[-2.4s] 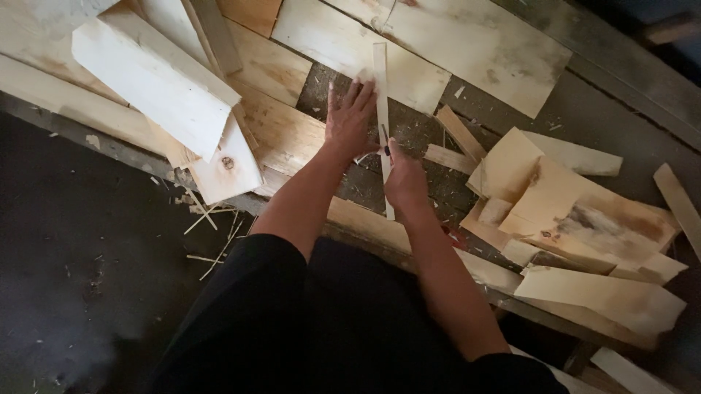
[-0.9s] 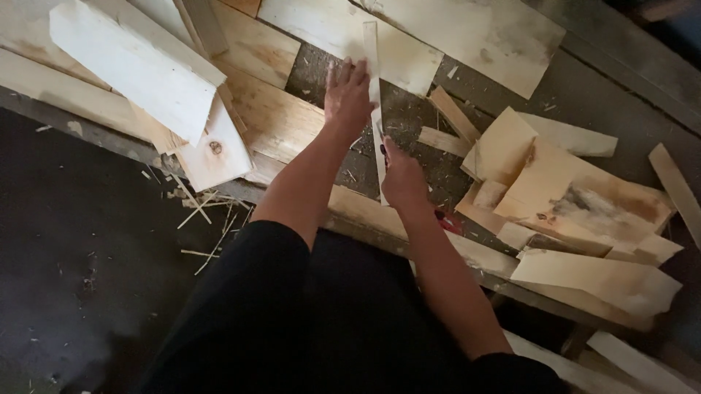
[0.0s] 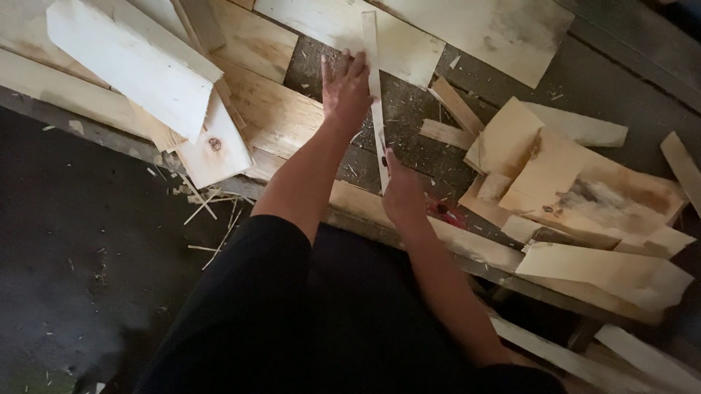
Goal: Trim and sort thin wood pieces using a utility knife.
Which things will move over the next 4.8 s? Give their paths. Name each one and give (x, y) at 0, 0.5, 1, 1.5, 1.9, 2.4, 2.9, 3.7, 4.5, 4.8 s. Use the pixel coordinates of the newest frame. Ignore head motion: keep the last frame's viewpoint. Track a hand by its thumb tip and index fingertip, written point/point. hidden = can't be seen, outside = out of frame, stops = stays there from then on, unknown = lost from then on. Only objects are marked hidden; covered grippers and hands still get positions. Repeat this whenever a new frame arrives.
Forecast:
red utility knife: (384, 160) (385, 168) (388, 177) (391, 189) (394, 198) (395, 209) (398, 218) (558, 205) (537, 251) (537, 251)
long pale wood strip: (377, 104) (377, 104) (377, 102) (379, 104) (378, 101) (379, 103) (379, 99) (378, 94) (410, 124) (418, 121)
left hand: (375, 102)/(368, 59) (374, 100)/(367, 57) (376, 100)/(369, 58) (376, 101)/(369, 59) (375, 99)/(369, 57) (376, 99)/(369, 55) (374, 95)/(368, 56) (389, 124)/(375, 107) (403, 159)/(401, 158) (407, 166)/(408, 171)
right hand: (394, 180)/(392, 149) (391, 194)/(391, 158) (395, 196)/(394, 167) (399, 203)/(397, 176) (399, 218)/(399, 188) (394, 228)/(401, 197) (401, 234)/(402, 209) (534, 211)/(566, 200) (433, 189)/(433, 180) (417, 177)/(413, 180)

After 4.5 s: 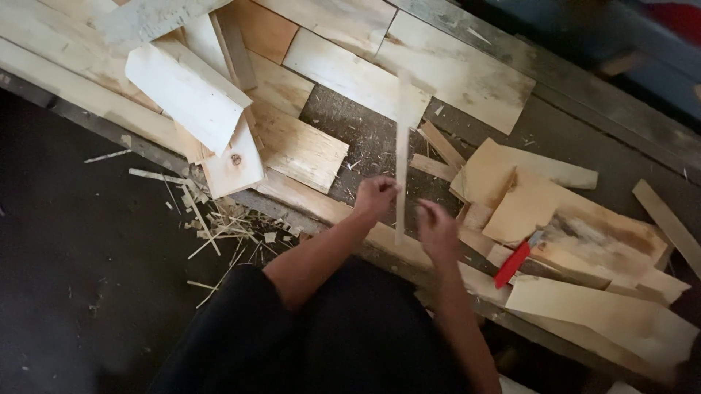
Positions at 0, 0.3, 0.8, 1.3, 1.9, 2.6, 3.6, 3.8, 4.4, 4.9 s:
long pale wood strip: (402, 159) (406, 151) (395, 144) (411, 196) (410, 200) (421, 217) (577, 183) (679, 212) (634, 225) (634, 225)
narrow wood sliver: hidden hidden hidden hidden (404, 216) (413, 209) (355, 140) (359, 146) (374, 158) (378, 136)
left hand: (397, 188)/(395, 187) (398, 187)/(399, 192) (394, 159)/(399, 163) (402, 171)/(406, 173) (394, 155)/(398, 157) (406, 157)/(406, 165) (286, 121)/(284, 125) (288, 128)/(285, 133) (318, 129)/(318, 131) (329, 114)/(331, 117)
right hand: (421, 207)/(422, 202) (406, 196)/(403, 200) (409, 201)/(409, 205) (414, 180)/(409, 180) (412, 184)/(409, 187) (416, 160)/(410, 163) (597, 240)/(589, 234) (646, 260)/(643, 244) (460, 181)/(452, 173) (384, 141)/(383, 134)

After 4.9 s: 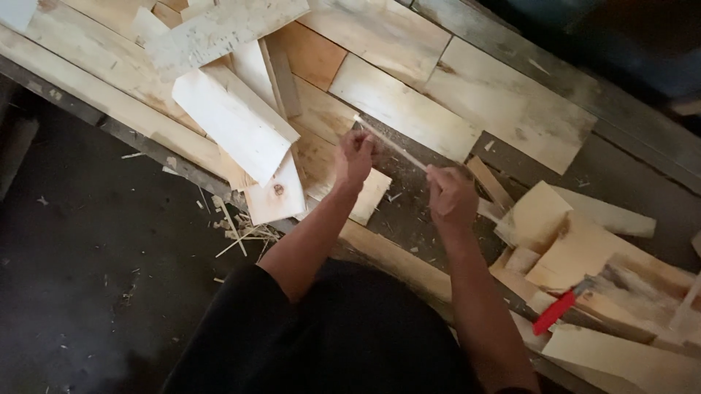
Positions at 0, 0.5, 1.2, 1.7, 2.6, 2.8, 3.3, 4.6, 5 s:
narrow wood sliver: (422, 166) (398, 128) (389, 119) (389, 119) (400, 128) stops
left hand: (371, 136)/(371, 138) (345, 122)/(326, 98) (347, 118)/(338, 95) (351, 114)/(337, 93) (348, 113)/(336, 93) (347, 116)/(333, 94) (348, 117)/(333, 95) (347, 115)/(334, 91) (347, 114)/(334, 89)
right hand: (430, 176)/(429, 167) (416, 135)/(417, 131) (405, 130)/(403, 126) (402, 129)/(400, 124) (459, 127)/(468, 119) (478, 130)/(486, 129) (482, 134)/(482, 139) (479, 136)/(481, 138) (475, 134)/(478, 139)

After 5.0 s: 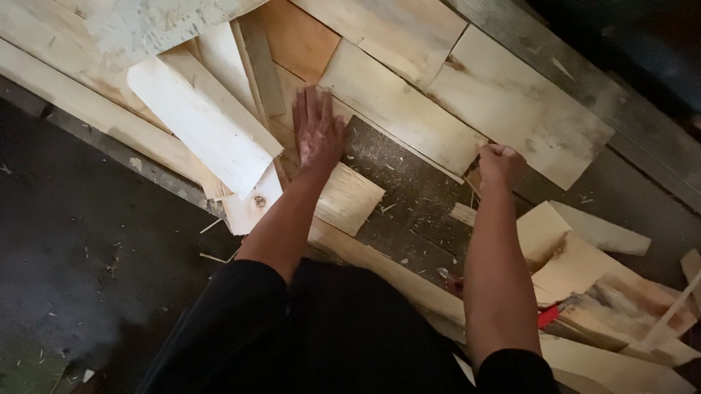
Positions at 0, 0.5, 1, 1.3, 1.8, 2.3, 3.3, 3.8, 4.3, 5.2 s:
left hand: (340, 118)/(325, 88) (334, 117)/(325, 89) (336, 119)/(330, 91) (337, 125)/(329, 90) (335, 123)/(331, 95) (342, 120)/(331, 92) (353, 111)/(331, 87) (353, 113)/(330, 89) (349, 113)/(330, 88) (355, 113)/(331, 83)
right hand: (482, 147)/(485, 152) (481, 147)/(486, 149) (481, 149)/(485, 151) (483, 150)/(485, 151) (484, 147)/(486, 153) (484, 149)/(487, 150) (468, 173)/(477, 169) (456, 194)/(465, 182) (478, 186)/(481, 188) (449, 180)/(477, 158)

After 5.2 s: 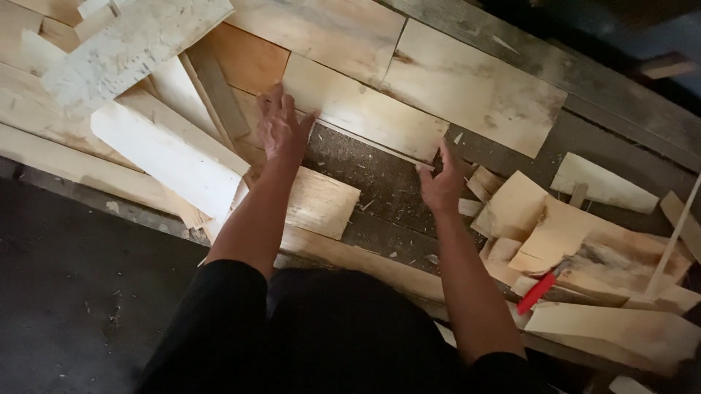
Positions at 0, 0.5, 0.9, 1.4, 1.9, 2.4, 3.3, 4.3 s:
red utility knife: (540, 289) (540, 289) (540, 289) (540, 289) (540, 289) (540, 289) (540, 289) (553, 281)
left hand: (318, 117)/(288, 93) (316, 115)/(289, 96) (316, 114)/(289, 94) (322, 115)/(264, 78) (322, 117)/(258, 77) (322, 118)/(281, 76) (415, 196)/(428, 172) (413, 186)/(423, 168)
right hand: (421, 165)/(444, 139) (425, 168)/(435, 156) (425, 164)/(433, 161) (424, 163)/(434, 149) (424, 162)/(432, 153) (425, 165)/(434, 157) (436, 165)/(442, 160) (537, 280)/(554, 286)

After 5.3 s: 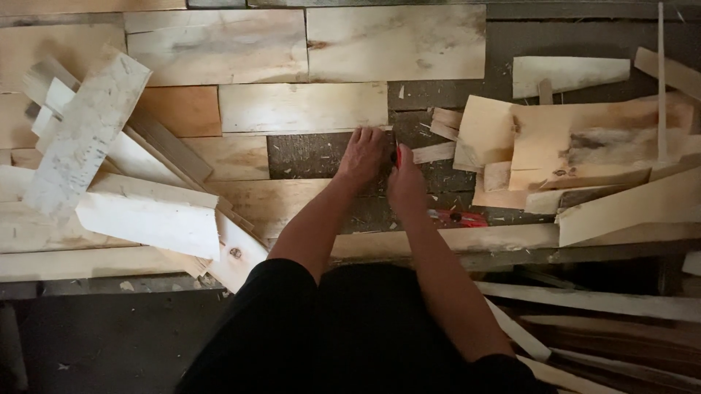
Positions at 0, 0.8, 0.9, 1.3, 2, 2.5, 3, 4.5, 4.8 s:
red utility knife: (396, 153) (389, 149) (389, 148) (389, 147) (390, 144) (388, 144) (385, 141) (385, 136) (388, 154)
right hand: (393, 167)/(403, 143) (390, 159)/(400, 138) (389, 158)/(399, 137) (386, 155)/(397, 148) (388, 158)/(397, 135) (386, 155)/(394, 133) (387, 153)/(394, 131) (389, 149)/(394, 124) (393, 173)/(395, 149)

